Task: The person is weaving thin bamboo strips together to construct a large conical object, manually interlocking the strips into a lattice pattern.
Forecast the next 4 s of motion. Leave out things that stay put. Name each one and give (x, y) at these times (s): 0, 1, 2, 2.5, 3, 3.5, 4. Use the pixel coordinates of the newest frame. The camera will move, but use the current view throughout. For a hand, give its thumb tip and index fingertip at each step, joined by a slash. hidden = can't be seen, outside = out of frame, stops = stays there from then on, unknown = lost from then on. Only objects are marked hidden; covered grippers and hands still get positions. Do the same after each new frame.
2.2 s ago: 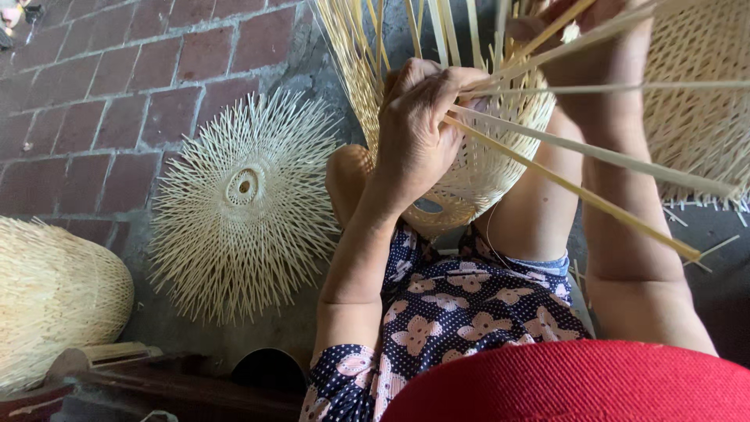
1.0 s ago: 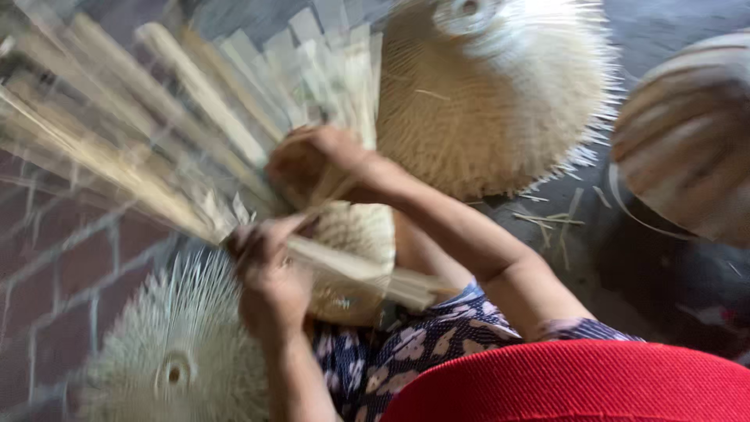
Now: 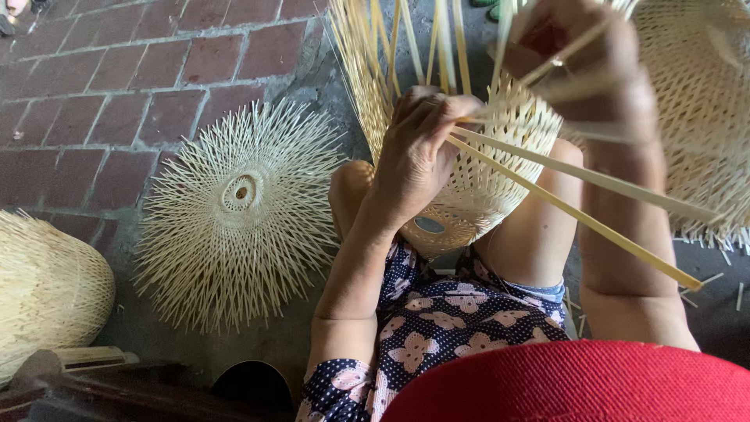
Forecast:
partly woven conical bamboo basket with long loose strips: (469, 152) (467, 157) (463, 149) (464, 146) (463, 144) (455, 142) (458, 134)
left hand: (467, 124)/(475, 112) (468, 113)/(479, 110) (472, 119)/(460, 100) (470, 118)/(474, 105) (466, 116)/(468, 114) (459, 109)/(448, 94) (411, 86)/(403, 66)
right hand: (503, 51)/(509, 44) (500, 47)/(506, 20) (517, 92)/(519, 71) (492, 37)/(496, 22) (463, 68)/(469, 52) (493, 60)/(500, 46) (514, 38)/(538, 48)

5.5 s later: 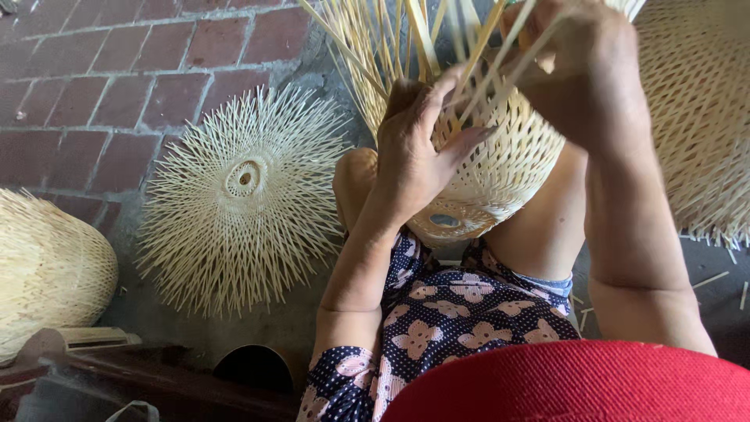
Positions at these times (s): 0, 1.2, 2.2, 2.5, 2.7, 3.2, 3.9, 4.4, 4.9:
partly woven conical bamboo basket with long loose strips: (478, 141) (474, 145) (468, 139) (468, 141) (467, 142) (467, 140) (461, 139) (465, 131) (469, 143)
left hand: (479, 130)/(458, 85) (475, 120)/(468, 107) (469, 95)/(457, 83) (456, 105)/(455, 80) (470, 113)/(467, 101) (470, 117)/(464, 108) (410, 94)/(395, 71) (422, 91)/(417, 88) (465, 109)/(451, 83)
right hand: (511, 61)/(516, 45) (483, 73)/(499, 51) (504, 50)/(516, 37) (511, 40)/(527, 27) (510, 37)/(518, 29) (462, 73)/(477, 62) (503, 50)/(514, 54) (563, 25)/(559, 34) (538, 39)/(538, 42)

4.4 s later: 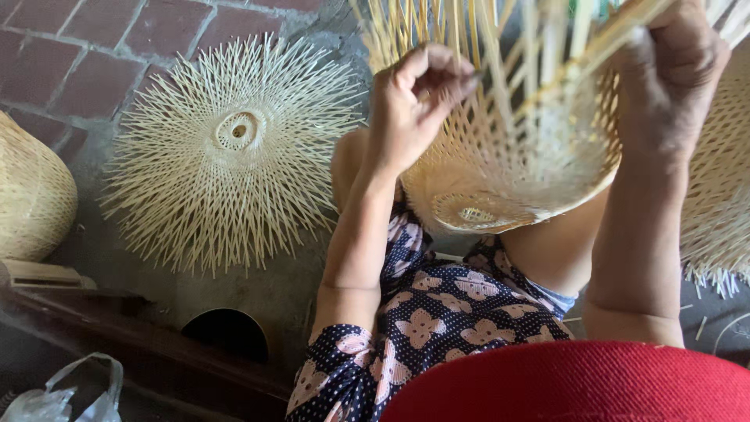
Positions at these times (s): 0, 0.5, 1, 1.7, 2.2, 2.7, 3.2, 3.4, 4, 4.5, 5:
partly woven conical bamboo basket with long loose strips: (504, 129) (504, 143) (514, 142) (522, 140) (521, 145) (519, 149) (517, 147) (520, 144) (511, 144) stops
left hand: (471, 80)/(466, 77) (507, 107)/(503, 77) (491, 133)/(483, 115) (513, 108)/(515, 82) (518, 125)/(522, 104) (506, 120)/(525, 117) (514, 121)/(518, 79) (509, 128)/(522, 83) (499, 122)/(521, 118) (513, 123)/(514, 100) (505, 124)/(517, 104)
right hand: (624, 39)/(615, 48) (593, 50)/(589, 53) (591, 49)/(584, 48) (572, 44)/(580, 61) (570, 48)/(588, 32) (548, 65)/(572, 63) (603, 87)/(601, 78) (595, 66)/(611, 39) (527, 72)/(543, 55) (572, 52)/(594, 53) (584, 47)/(596, 39)

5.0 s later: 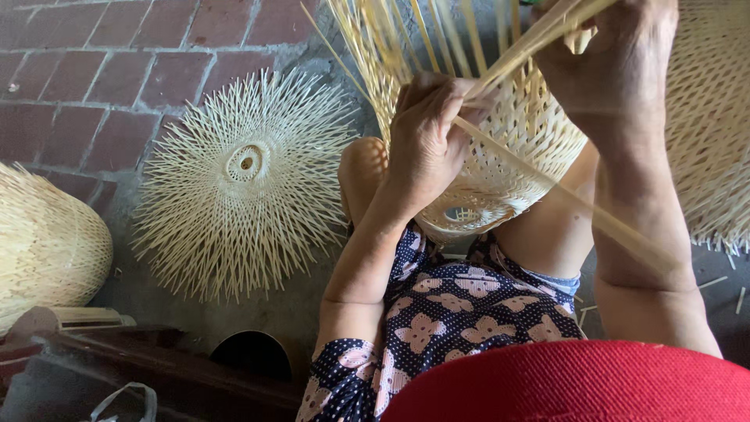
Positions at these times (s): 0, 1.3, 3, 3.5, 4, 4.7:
left hand: (479, 116)/(485, 97) (478, 91)/(479, 77) (506, 119)/(504, 107) (500, 99)/(493, 80) (448, 89)/(428, 79) (456, 92)/(442, 74)
right hand: (546, 30)/(555, 21) (536, 16)/(550, 26) (508, 79)/(523, 62) (536, 70)/(544, 60) (553, 56)/(556, 49) (560, 41)/(559, 36)

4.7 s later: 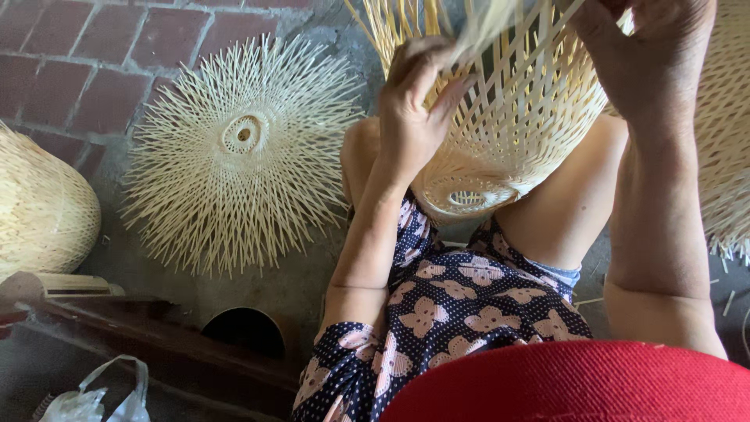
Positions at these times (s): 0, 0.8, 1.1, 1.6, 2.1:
left hand: (472, 74)/(459, 54) (510, 92)/(499, 87) (510, 100)/(504, 92) (498, 89)/(498, 68) (487, 92)/(489, 73)
right hand: (585, 24)/(585, 19) (532, 28)/outside (507, 45)/(529, 33) (548, 5)/outside (511, 41)/(526, 7)

